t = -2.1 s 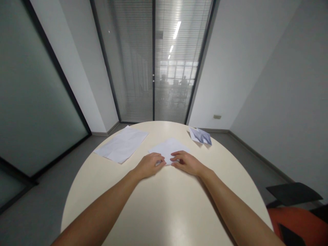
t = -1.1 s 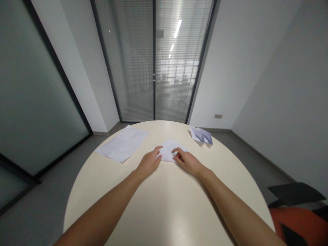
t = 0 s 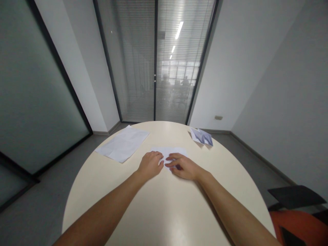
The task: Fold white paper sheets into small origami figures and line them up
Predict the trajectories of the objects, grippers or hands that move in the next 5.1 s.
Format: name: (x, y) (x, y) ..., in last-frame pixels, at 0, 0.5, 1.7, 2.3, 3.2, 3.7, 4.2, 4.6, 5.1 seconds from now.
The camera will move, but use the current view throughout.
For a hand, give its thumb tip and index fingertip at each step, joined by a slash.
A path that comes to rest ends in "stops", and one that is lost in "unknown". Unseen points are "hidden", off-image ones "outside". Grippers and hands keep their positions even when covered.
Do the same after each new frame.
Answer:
left hand: (162, 161)/(164, 158) (167, 168)/(164, 154) (161, 161)/(160, 152) (163, 162)/(163, 154) (164, 165)/(165, 158) (164, 163)/(165, 159) (163, 162)/(163, 159) (162, 161)/(162, 162) (162, 162)/(166, 157)
right hand: (172, 170)/(165, 167) (171, 171)/(166, 159) (169, 175)/(166, 158) (170, 176)/(167, 157) (172, 173)/(169, 156) (175, 171)/(170, 158) (178, 160)/(175, 160) (177, 157)/(179, 160) (179, 157)/(175, 148)

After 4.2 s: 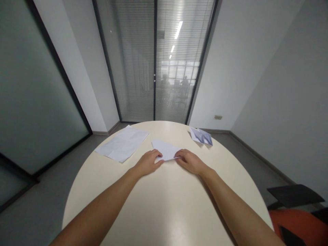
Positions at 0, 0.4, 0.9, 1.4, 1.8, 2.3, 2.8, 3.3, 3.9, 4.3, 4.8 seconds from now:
white origami paper: (167, 152) (168, 152) (169, 152) (168, 154) (168, 153) (168, 155) (169, 156) (176, 172) (170, 160) (171, 158) (170, 157)
left hand: (163, 161)/(163, 158) (162, 161)/(162, 161) (162, 162)/(165, 156) (164, 165)/(167, 161) (166, 167)/(169, 163) (166, 166)/(167, 165) (166, 169)/(168, 168) (166, 173)/(170, 171) (164, 163)/(168, 162) (163, 162)/(165, 161) (160, 160)/(159, 162)
right hand: (178, 159)/(175, 159) (177, 156)/(179, 159) (179, 157)/(175, 148) (179, 156)/(175, 153) (169, 165)/(165, 155) (173, 166)/(170, 157) (173, 165)/(170, 156) (174, 167)/(169, 156) (171, 165)/(167, 156) (173, 171)/(170, 154) (173, 172)/(170, 154)

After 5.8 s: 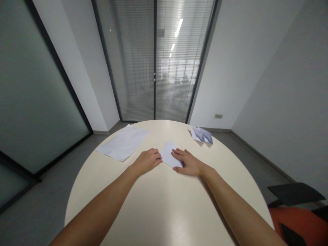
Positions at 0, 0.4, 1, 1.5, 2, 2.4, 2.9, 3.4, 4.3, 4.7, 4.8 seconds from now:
white origami paper: (170, 156) (170, 164) (167, 160) (168, 157) stops
left hand: (162, 161)/(161, 160) (163, 160)/(163, 156) (167, 166)/(168, 159) (165, 162)/(166, 160) (166, 162)/(167, 160) (164, 157)/(164, 158) (156, 158)/(163, 153) (155, 159)/(164, 155) (160, 157)/(165, 157) (167, 160)/(167, 155) (169, 162)/(167, 154)
right hand: (174, 170)/(171, 153) (174, 167)/(172, 161) (173, 164)/(171, 153) (173, 167)/(170, 154) (174, 161)/(170, 156) (175, 157)/(171, 155) (178, 153)/(176, 154) (181, 154)/(175, 151) (168, 165)/(164, 155) (168, 166)/(164, 153) (168, 165)/(165, 153)

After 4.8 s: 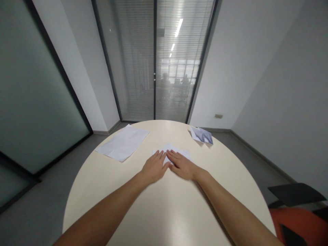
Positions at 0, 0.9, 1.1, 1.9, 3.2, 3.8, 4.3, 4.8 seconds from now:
white origami paper: (169, 156) (166, 161) (166, 161) (166, 165) (169, 159) (169, 155) (168, 153) (167, 152)
left hand: (169, 163)/(167, 154) (162, 158)/(159, 152) (162, 160)/(158, 151) (162, 160)/(158, 151) (166, 164)/(170, 163) (167, 166)/(168, 164) (162, 161)/(165, 161) (163, 160)/(164, 160)
right hand: (168, 166)/(165, 154) (173, 167)/(169, 166) (173, 169)/(169, 166) (175, 164)/(183, 169) (175, 163)/(172, 152) (175, 163)/(174, 151) (174, 166)/(174, 151) (174, 162)/(173, 156)

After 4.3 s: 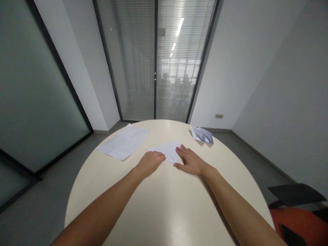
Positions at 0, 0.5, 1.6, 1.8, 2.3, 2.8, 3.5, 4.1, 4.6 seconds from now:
white origami paper: (169, 152) (168, 151) (170, 146) (170, 146) (169, 156) stops
left hand: (163, 160)/(166, 160) (164, 159)/(165, 159) (156, 149)/(158, 148) (156, 147)/(156, 144) (156, 152)/(156, 146) (160, 156)/(166, 155) (166, 161)/(166, 157) (156, 154)/(157, 152) (154, 153)/(153, 151)
right hand: (175, 166)/(175, 150) (175, 162)/(174, 155) (183, 148)/(181, 146) (184, 145)/(184, 139) (183, 150)/(184, 143) (175, 155)/(172, 149) (177, 157)/(174, 148) (174, 160)/(172, 150) (177, 158)/(175, 149)

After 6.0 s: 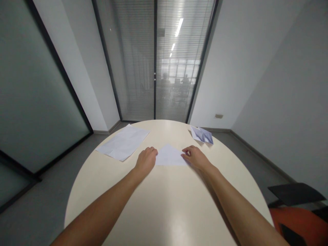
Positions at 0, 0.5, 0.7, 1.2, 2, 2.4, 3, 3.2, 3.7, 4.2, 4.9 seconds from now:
left hand: (153, 155)/(157, 157) (156, 156)/(158, 157) (159, 156)/(158, 157) (163, 160)/(160, 160) (167, 164)/(161, 159) (168, 164)/(161, 159) (168, 164)/(162, 159) (168, 164)/(162, 159) (165, 161)/(162, 154) (158, 157)/(160, 155) (160, 161)/(161, 153)
right hand: (182, 154)/(183, 152) (184, 154)/(184, 152) (184, 154)/(185, 153) (184, 154)/(185, 154) (185, 154)/(182, 152) (185, 154)/(181, 151) (185, 156)/(179, 151) (185, 157)/(181, 157) (178, 160)/(177, 153) (181, 159)/(179, 156) (182, 159)/(180, 154)

